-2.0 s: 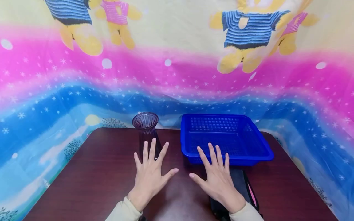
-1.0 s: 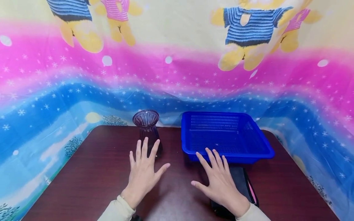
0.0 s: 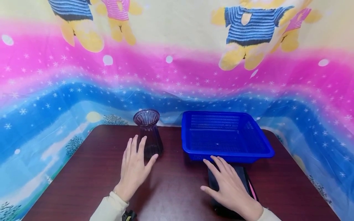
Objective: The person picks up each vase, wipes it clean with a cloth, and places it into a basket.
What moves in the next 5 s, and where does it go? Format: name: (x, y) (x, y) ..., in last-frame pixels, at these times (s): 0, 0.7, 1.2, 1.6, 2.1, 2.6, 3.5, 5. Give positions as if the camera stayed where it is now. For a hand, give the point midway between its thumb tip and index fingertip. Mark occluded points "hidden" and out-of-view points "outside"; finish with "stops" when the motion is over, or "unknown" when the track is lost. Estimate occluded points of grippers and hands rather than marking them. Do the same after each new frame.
dark gray cloth: (232, 187) (232, 187) (232, 187) (232, 187) (232, 187) (232, 187) (220, 182) (222, 181)
left hand: (152, 146) (145, 140) (144, 134) (144, 130) (148, 126) (150, 126) stops
right hand: (204, 174) (212, 179) (218, 180) (222, 182) (223, 182) (224, 181) (225, 186) (226, 183)

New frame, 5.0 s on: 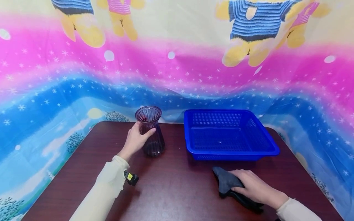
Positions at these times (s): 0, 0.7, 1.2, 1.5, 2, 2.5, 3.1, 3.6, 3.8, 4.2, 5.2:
dark gray cloth: (231, 186) (229, 184) (221, 182) (213, 178) (200, 170) (193, 165) (179, 157) (172, 149) (168, 145) (164, 140) (159, 137)
right hand: (229, 182) (226, 180) (218, 179) (210, 174) (198, 166) (192, 160) (179, 153) (171, 144) (169, 141) (165, 136) (161, 135)

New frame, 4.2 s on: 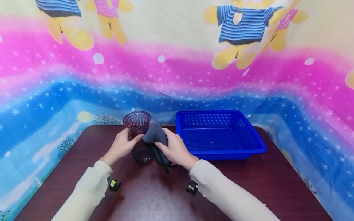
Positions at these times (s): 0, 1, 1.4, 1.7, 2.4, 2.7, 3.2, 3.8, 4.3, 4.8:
dark gray cloth: (156, 142) (151, 140) (151, 141) (151, 143) (152, 147) (153, 149) (155, 155) (156, 158) (154, 154) (150, 143)
right hand: (157, 138) (153, 138) (153, 140) (153, 140) (155, 145) (155, 148) (158, 155) (159, 157) (157, 153) (152, 142)

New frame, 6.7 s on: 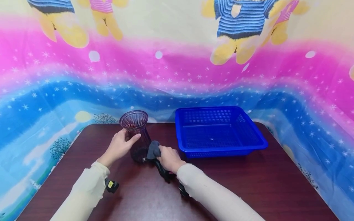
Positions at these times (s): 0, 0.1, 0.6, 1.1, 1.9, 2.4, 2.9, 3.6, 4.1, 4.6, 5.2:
dark gray cloth: (155, 157) (155, 157) (155, 156) (150, 144) (149, 145) (153, 154) (154, 157) (153, 153) (148, 142) (150, 139) (152, 146)
right hand: (159, 157) (159, 157) (158, 155) (152, 142) (153, 143) (157, 154) (158, 157) (156, 151) (151, 140) (153, 138) (157, 146)

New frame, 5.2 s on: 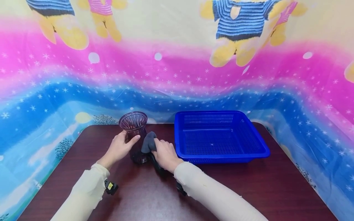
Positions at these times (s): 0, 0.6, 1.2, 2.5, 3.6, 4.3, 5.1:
dark gray cloth: (150, 149) (154, 158) (154, 159) (154, 159) (154, 160) (148, 153) (145, 144)
right hand: (154, 149) (158, 157) (159, 160) (158, 160) (157, 158) (150, 153) (147, 143)

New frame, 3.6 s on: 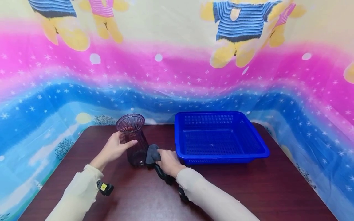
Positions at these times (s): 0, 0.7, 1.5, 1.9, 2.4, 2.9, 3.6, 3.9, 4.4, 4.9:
dark gray cloth: (154, 160) (148, 154) (145, 145) (147, 150) (150, 155) (151, 159) (152, 160) (152, 160) (151, 158) (148, 152)
right hand: (157, 158) (151, 153) (148, 143) (150, 148) (154, 155) (155, 159) (156, 161) (155, 160) (155, 158) (151, 150)

